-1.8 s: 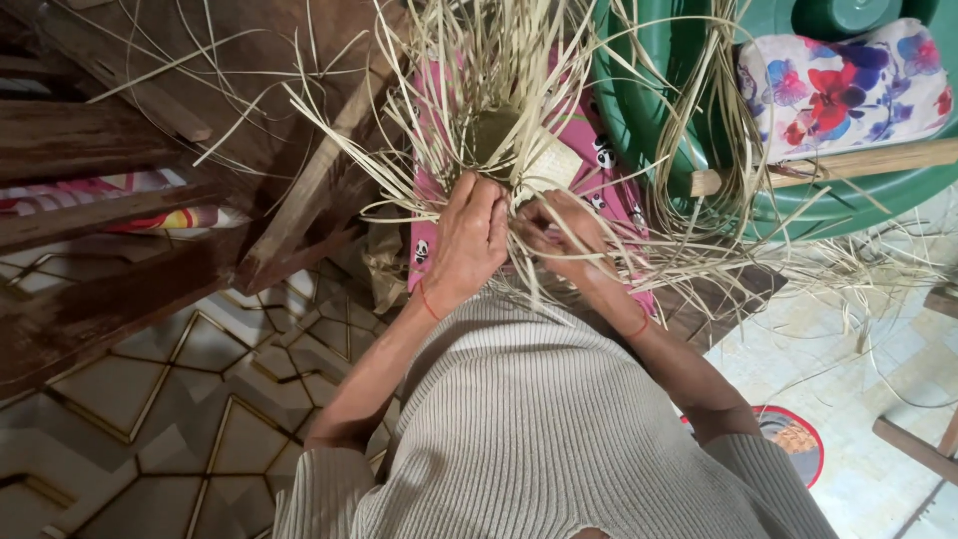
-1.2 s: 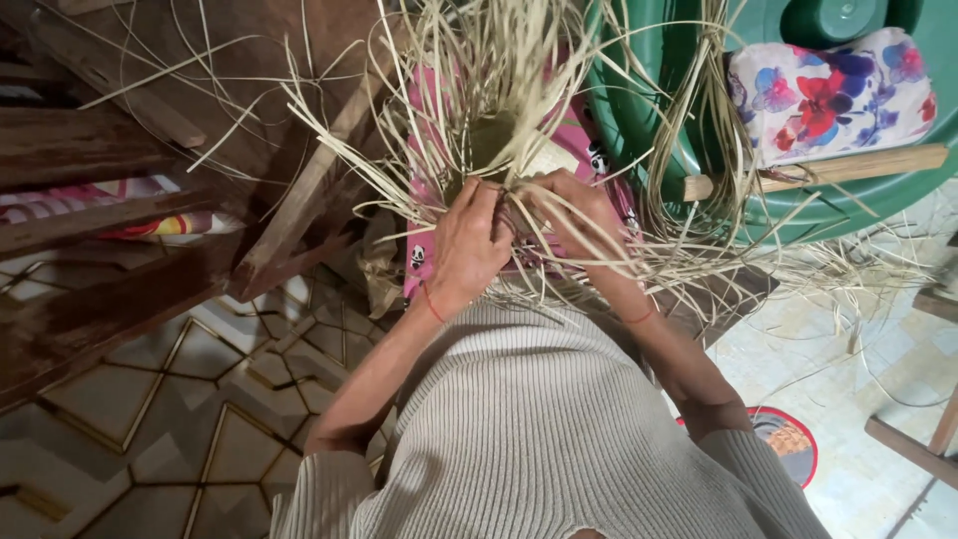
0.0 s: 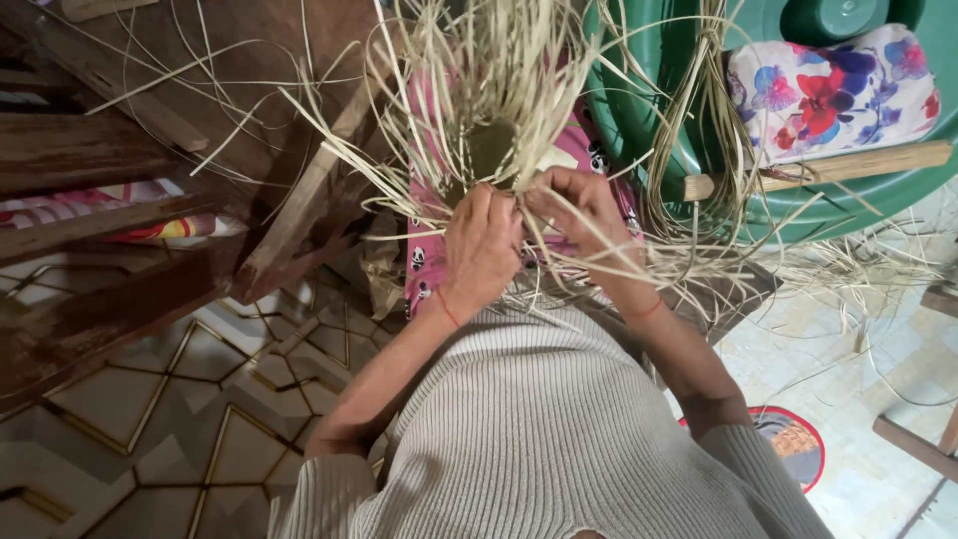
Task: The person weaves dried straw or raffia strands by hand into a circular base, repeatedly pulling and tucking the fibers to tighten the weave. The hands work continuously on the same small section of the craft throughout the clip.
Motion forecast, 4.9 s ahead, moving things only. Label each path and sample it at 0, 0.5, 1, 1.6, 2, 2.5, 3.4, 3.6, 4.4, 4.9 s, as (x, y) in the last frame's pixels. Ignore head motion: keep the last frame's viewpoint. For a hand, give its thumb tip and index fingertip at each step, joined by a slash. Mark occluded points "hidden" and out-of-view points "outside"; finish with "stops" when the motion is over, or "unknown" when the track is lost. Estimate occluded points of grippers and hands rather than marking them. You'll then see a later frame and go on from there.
partly woven straw basket: (509, 157) (509, 153) (512, 157) (505, 165) (499, 171) (503, 178) (507, 174) stops
left hand: (507, 210)/(512, 203) (500, 204)/(502, 199) (491, 207)/(496, 193) (507, 210)/(504, 198) (498, 197)/(497, 188) (495, 213)/(494, 208) (501, 214)/(500, 200) (503, 206)/(502, 199) (508, 195)/(504, 201) (492, 202)/(476, 198)
right hand: (522, 202)/(524, 211) (527, 207)/(519, 186) (530, 217)/(530, 211) (551, 140)/(540, 151) (514, 112)/(513, 106) (543, 216)/(542, 207) (526, 225)/(524, 218) (542, 218)/(530, 221) (511, 195)/(511, 189) (512, 196)/(506, 184)

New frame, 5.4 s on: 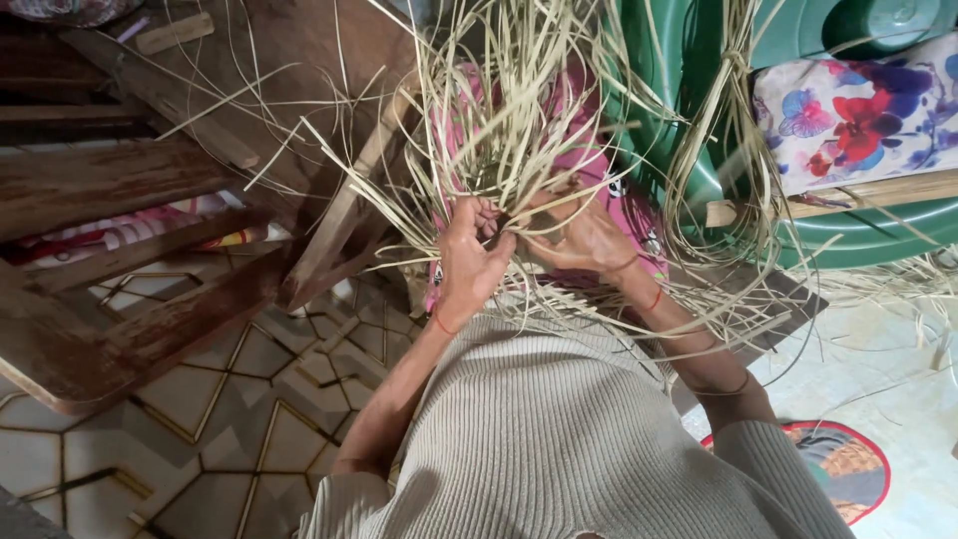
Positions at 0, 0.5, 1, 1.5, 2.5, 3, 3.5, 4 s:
partly woven straw basket: (516, 201) (525, 208) (519, 212) (502, 208) (520, 218) (516, 237) (513, 229) (520, 224)
left hand: (506, 229)/(492, 218) (510, 213)/(503, 232) (492, 238)/(478, 249) (483, 235)/(474, 242) (487, 256)/(484, 260) (492, 266)/(492, 265) (499, 259)/(502, 256) (503, 253)/(503, 258)
right hand: (529, 239)/(522, 226) (638, 360)/(633, 347) (531, 335)/(507, 305) (519, 245)/(506, 228) (522, 275)/(500, 246) (517, 266)/(505, 265) (523, 294)/(513, 274) (522, 304)/(514, 268)

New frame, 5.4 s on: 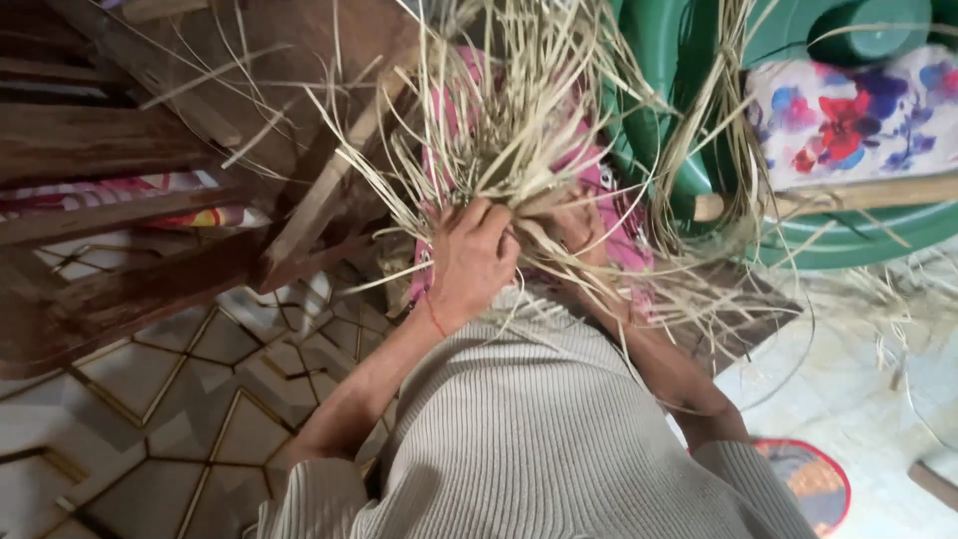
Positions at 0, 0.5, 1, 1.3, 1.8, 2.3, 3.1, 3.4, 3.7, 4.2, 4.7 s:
partly woven straw basket: (512, 187) (512, 187) (517, 185) (514, 188) (538, 191) (536, 202) (541, 186) (561, 201) (574, 218) (537, 231) (521, 225)
left hand: (510, 230)/(508, 231) (506, 231)/(510, 221) (516, 230)/(513, 224) (513, 222)/(516, 217) (520, 221)/(523, 212) (521, 212)/(513, 207) (516, 212)/(524, 206) (530, 209)/(527, 216) (558, 214)/(532, 234) (490, 250)/(498, 234) (435, 239)/(402, 201)
right hand: (565, 205)/(567, 194) (519, 212)/(516, 205) (535, 215)/(530, 201) (539, 237)/(541, 223) (600, 278)/(543, 261) (556, 225)/(547, 209) (539, 201)/(532, 194) (543, 248)/(545, 246) (518, 310)/(521, 289) (513, 327)/(507, 300) (509, 292)/(505, 279)

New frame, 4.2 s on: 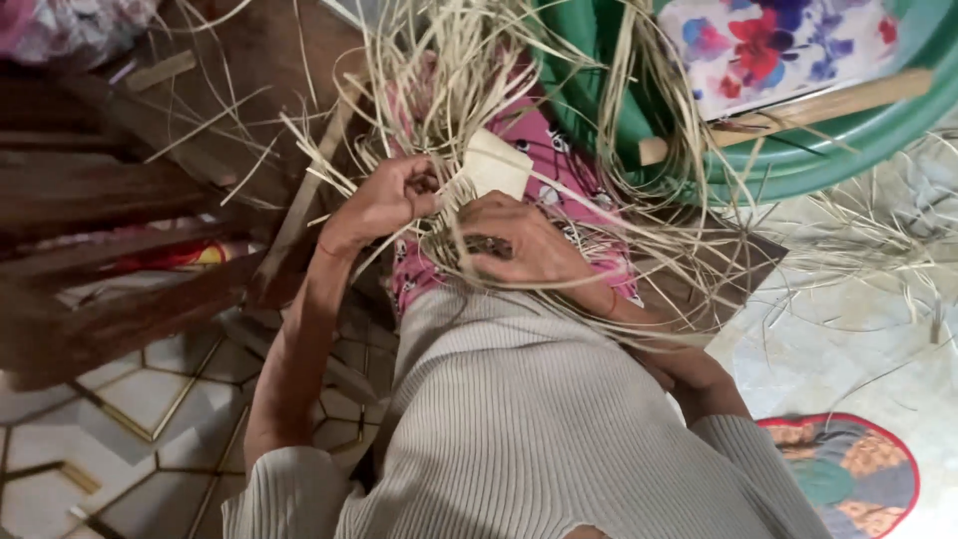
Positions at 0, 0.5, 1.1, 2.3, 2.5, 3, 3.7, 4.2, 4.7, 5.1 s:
partly woven straw basket: (473, 174) (460, 172) (455, 171) (461, 163) (462, 159) (458, 158) (459, 155) (460, 150) (460, 145) (457, 142)
left hand: (437, 203)/(443, 188) (385, 203)/(349, 170) (446, 192)/(446, 195) (442, 190)/(452, 186) (450, 185)/(448, 176) (453, 189)/(461, 197) (454, 181)/(461, 182) (458, 183)/(468, 180) (472, 188)/(471, 180) (464, 185)/(468, 178)
right hand: (459, 265)/(450, 241) (460, 240)/(454, 228) (492, 181)/(476, 166) (465, 193)/(458, 187) (468, 196)/(462, 191) (473, 194)/(463, 175) (477, 189)/(474, 169) (484, 179)/(478, 175) (477, 166)/(473, 158) (485, 153)/(488, 152)

